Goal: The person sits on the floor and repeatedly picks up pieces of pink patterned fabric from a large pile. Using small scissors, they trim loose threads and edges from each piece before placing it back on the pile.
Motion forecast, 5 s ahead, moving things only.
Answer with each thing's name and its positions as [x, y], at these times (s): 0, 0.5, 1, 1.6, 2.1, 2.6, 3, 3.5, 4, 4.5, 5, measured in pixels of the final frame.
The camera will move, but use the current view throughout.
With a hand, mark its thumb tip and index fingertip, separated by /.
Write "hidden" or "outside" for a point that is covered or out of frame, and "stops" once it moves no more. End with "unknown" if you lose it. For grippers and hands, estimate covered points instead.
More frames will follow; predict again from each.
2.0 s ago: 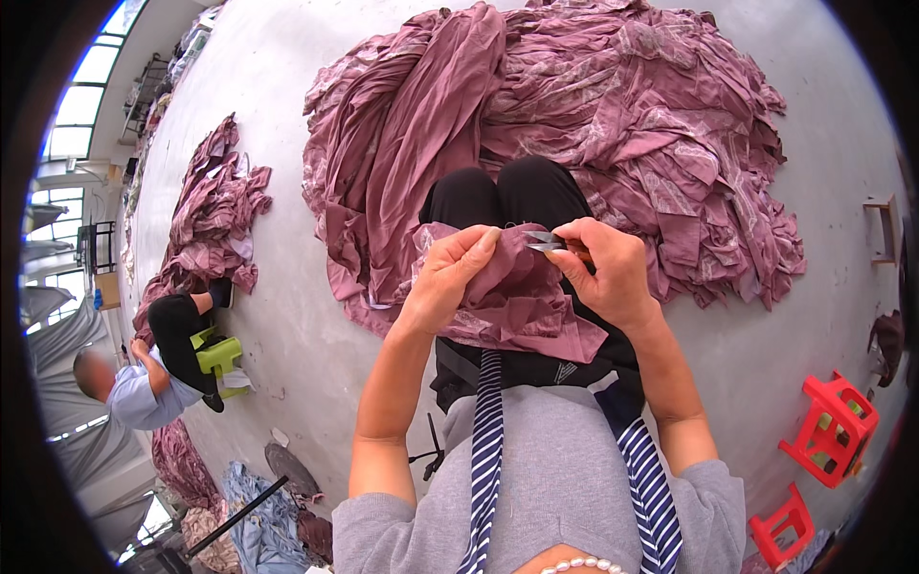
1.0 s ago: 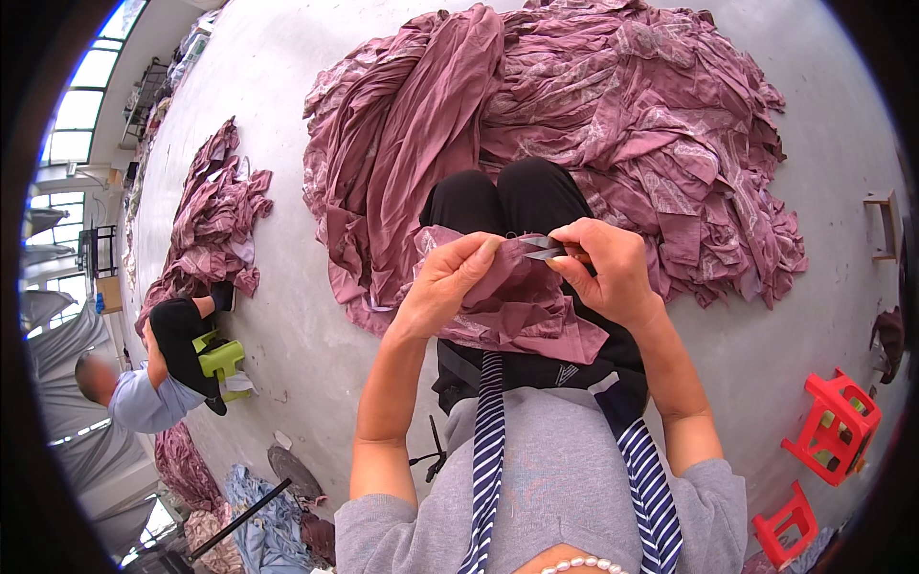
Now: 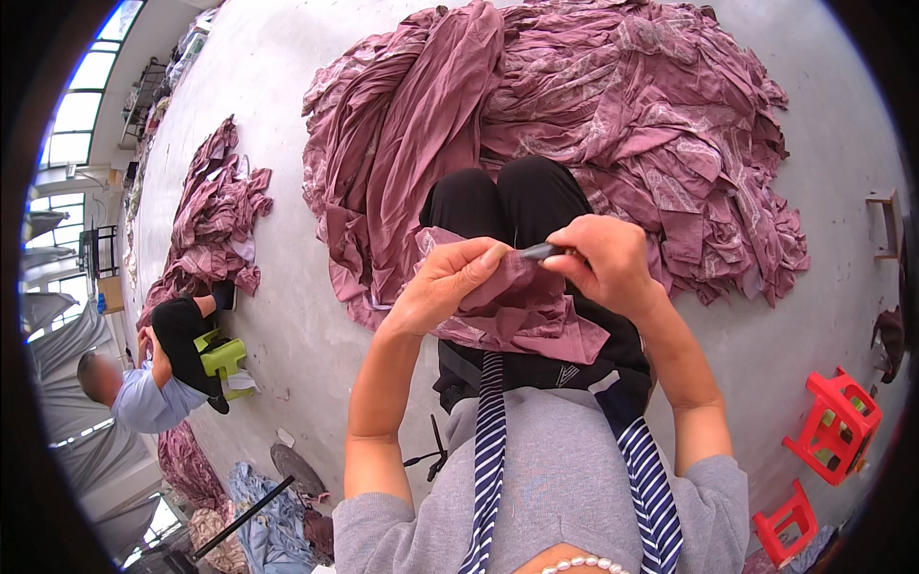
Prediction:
small thread scissors: [547, 251] [588, 180] [574, 295] [572, 260] [522, 320] [484, 346] [490, 281] [485, 278] [477, 261] [493, 280] [494, 276]
pink patterned garment: [503, 294] [501, 295] [418, 284] [521, 294] [486, 292] [486, 285] [478, 305] [496, 315] [498, 312] [493, 315] [484, 310]
left hand: [495, 252]/[516, 261] [487, 254]/[500, 266] [233, 251]/[236, 235] [511, 301]/[512, 276] [456, 277]/[457, 262] [445, 289]/[444, 262] [440, 282]/[432, 264] [471, 300]/[439, 253] [472, 299]/[474, 282] [472, 297]/[474, 281] [451, 288]/[450, 270]
right hand: [545, 261]/[560, 237] [572, 170]/[582, 187] [561, 312]/[566, 282] [553, 277]/[554, 278] [508, 337]/[504, 322] [488, 331]/[471, 324] [485, 284]/[478, 273] [476, 293]/[459, 278] [476, 259]/[480, 259] [484, 287]/[494, 275] [474, 283]/[475, 275]

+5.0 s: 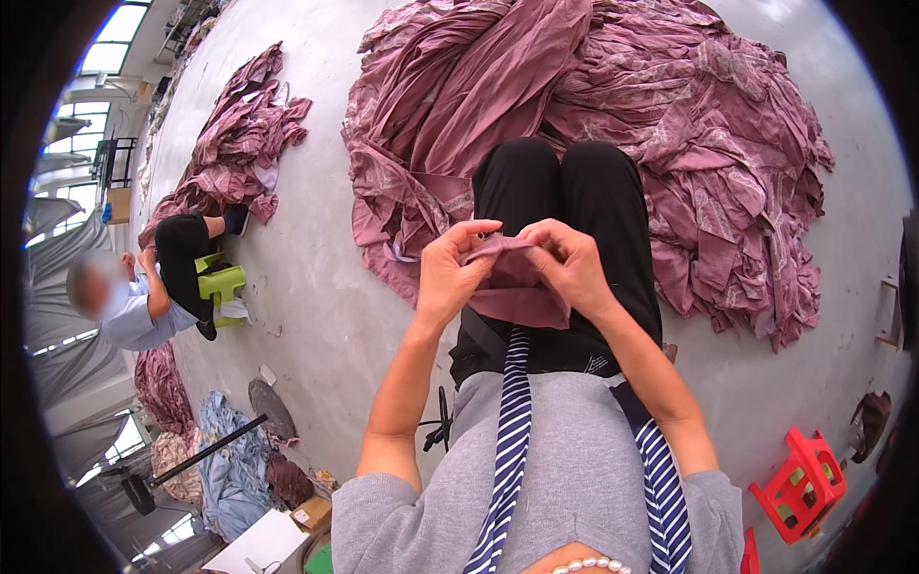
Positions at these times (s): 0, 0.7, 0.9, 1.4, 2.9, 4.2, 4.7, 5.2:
small thread scissors: [546, 251] [561, 225] [558, 257] [535, 255] [649, 156] [697, 189] [493, 250] [685, 192]
pink patterned garment: [514, 284] [511, 287] [510, 286] [504, 289] [388, 243] stops
pink patterned garment: hidden hidden hidden hidden [678, 155] [722, 153] [627, 188] [552, 227]
left hand: [498, 253]/[500, 235] [475, 236]/[494, 266] [476, 228]/[496, 259] [479, 235]/[502, 261] [332, 289]/[331, 289] [563, 245]/[567, 240] [596, 249]/[602, 230] [442, 263]/[453, 246]
right hand: [524, 253]/[527, 245] [545, 231]/[556, 227] [542, 258]/[555, 247] [525, 260]/[539, 248] [654, 164]/[647, 152] [690, 181]/[690, 185] [477, 261]/[479, 255] [658, 180]/[648, 174]

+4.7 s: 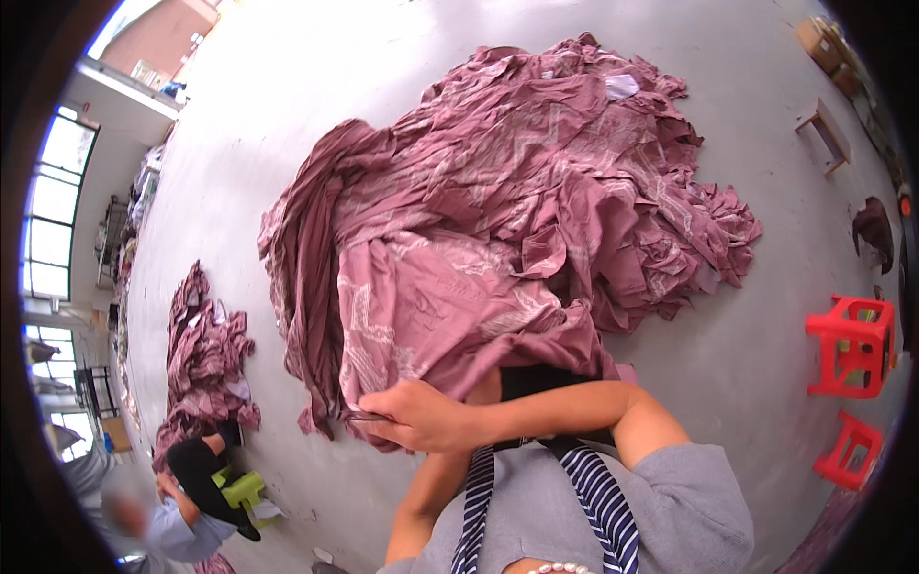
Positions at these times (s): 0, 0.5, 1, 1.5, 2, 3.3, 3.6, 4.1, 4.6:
small thread scissors: [376, 418] [508, 276] [551, 300] [586, 343] [567, 346] [603, 389] [553, 438] [577, 383] [575, 373]
pink patterned garment: [459, 309] [443, 357] [460, 353] [474, 357] stops
left hand: [472, 362]/[474, 341] [393, 418]/[396, 400] [407, 386]/[397, 371] [485, 427]/[469, 419] [510, 452]/[502, 448] [532, 376]/[528, 391] [538, 380]/[532, 391] [534, 379]/[531, 373] [536, 379]/[535, 371]
right hand: [366, 431]/[371, 424] [481, 284]/[474, 282] [530, 310]/[533, 311] [566, 354]/[568, 346] [563, 353]/[557, 342] [571, 399]/[577, 394] [556, 420]/[550, 403] [574, 392]/[584, 377] [567, 380]/[581, 364]

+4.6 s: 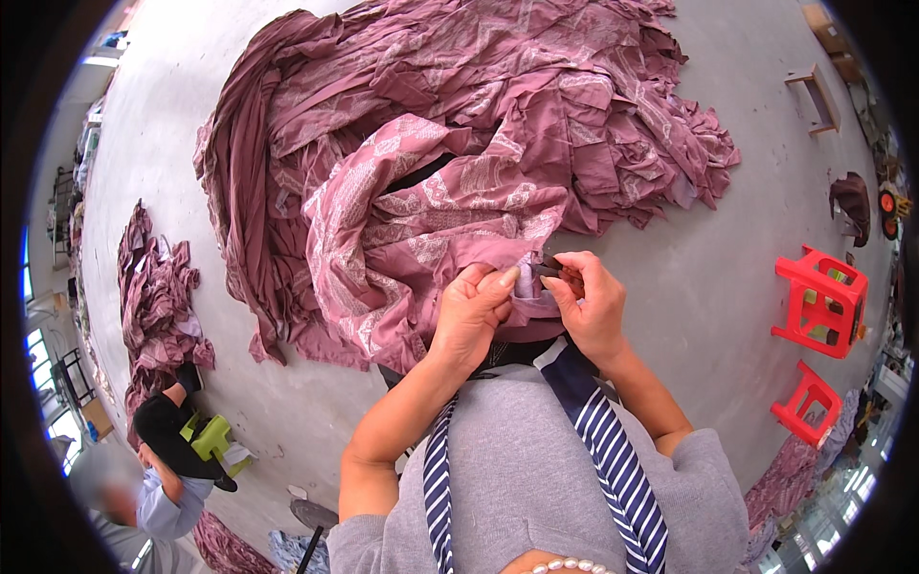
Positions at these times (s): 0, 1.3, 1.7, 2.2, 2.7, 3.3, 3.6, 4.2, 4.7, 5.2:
small thread scissors: [554, 270] [521, 180] [446, 285] [449, 257] [441, 287] [385, 284] [421, 246] [422, 233] [410, 247] [414, 248]
pink patterned garment: [431, 241] [395, 240] [369, 254] [364, 257] [361, 259] [345, 270] [350, 268] [352, 259] [346, 258] [345, 258]
left hand: [508, 274]/[505, 265] [432, 298]/[435, 291] [380, 286]/[396, 291] [375, 284]/[390, 282] [370, 283]/[384, 280] [377, 285]/[396, 278] [399, 320]/[401, 298] [397, 324]/[387, 308] [394, 320]/[383, 311] [392, 325]/[381, 316]
right hand: [544, 277]/[562, 259] [512, 139]/[491, 140] [431, 293]/[425, 278] [417, 279]/[424, 265] [429, 301]/[437, 277] [397, 292]/[351, 276] [411, 267]/[403, 254] [417, 241]/[406, 228] [383, 263]/[385, 252] [393, 266]/[394, 260]

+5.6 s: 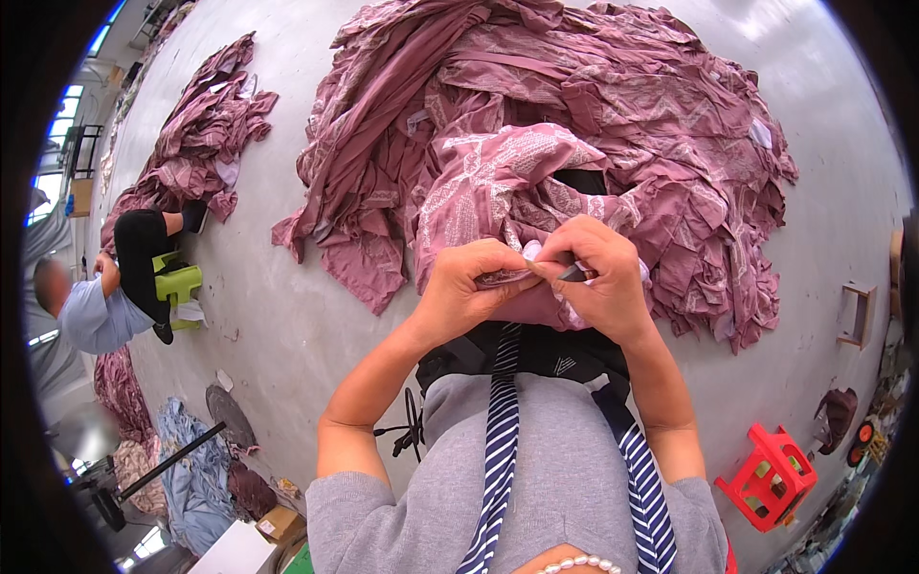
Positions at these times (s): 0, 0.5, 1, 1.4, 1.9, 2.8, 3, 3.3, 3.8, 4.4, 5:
small thread scissors: [572, 270] [573, 269] [622, 234] [601, 272] [477, 401] [654, 250] [629, 275] [583, 302] [640, 267] [646, 275] [620, 277]
pink patterned garment: [511, 215] [516, 222] [518, 223] [524, 252] [555, 279] [543, 270] [549, 271] [548, 269] [569, 266] stops
left hand: [527, 285]/[527, 271] [522, 284]/[523, 272] [519, 298]/[518, 287] [451, 364]/[445, 353] [541, 195]/[538, 147] [483, 333]/[495, 318] [559, 281]/[557, 262] [582, 258]/[571, 244] [575, 257]/[593, 247] [582, 264]/[600, 251] [599, 263]/[584, 257]
right hand: [536, 268]/[549, 252] [563, 272]/[575, 258] [592, 244]/[604, 222] [578, 293]/[589, 248] [478, 405]/[471, 393] [642, 248]/[630, 247] [609, 275]/[617, 251] [586, 299]/[590, 264] [633, 275]/[647, 258] [636, 267]/[643, 261] [600, 282]/[614, 266]

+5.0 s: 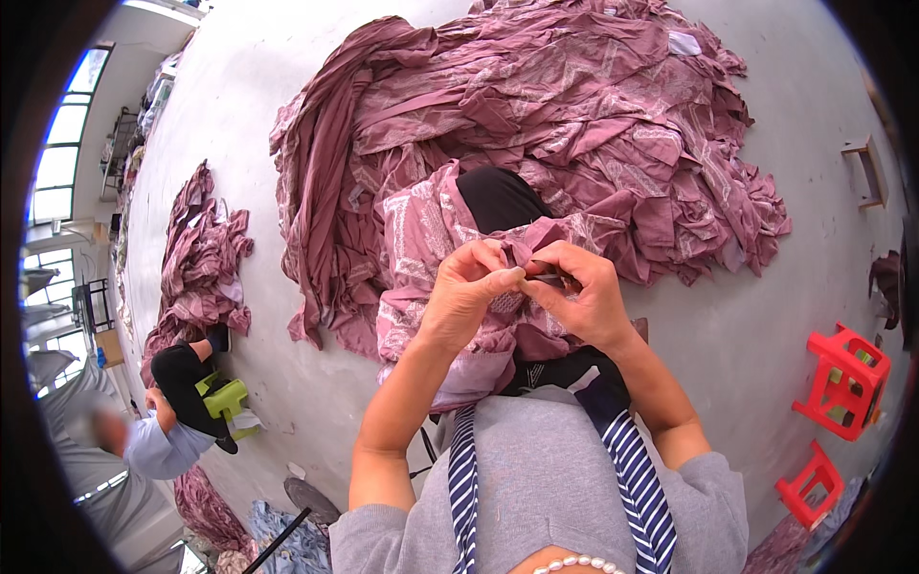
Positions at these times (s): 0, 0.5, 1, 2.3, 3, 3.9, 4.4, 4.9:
small thread scissors: [546, 276] [539, 267] [586, 230] [562, 257] [547, 254] [612, 212] [627, 251] [606, 224]
left hand: [509, 275]/[495, 275] [503, 262]/[489, 270] [468, 238]/[468, 235] [481, 259]/[505, 253] [491, 260]/[512, 259] [448, 261]/[468, 255] [204, 383]/[200, 384] [375, 235]/[382, 218]
right hand: [526, 289]/[535, 268] [515, 284]/[528, 256] [568, 225]/[560, 242] [553, 262]/[564, 245] [541, 265]/[557, 245] [601, 207]/[610, 197] [624, 221]/[625, 241] [586, 220]/[592, 194]

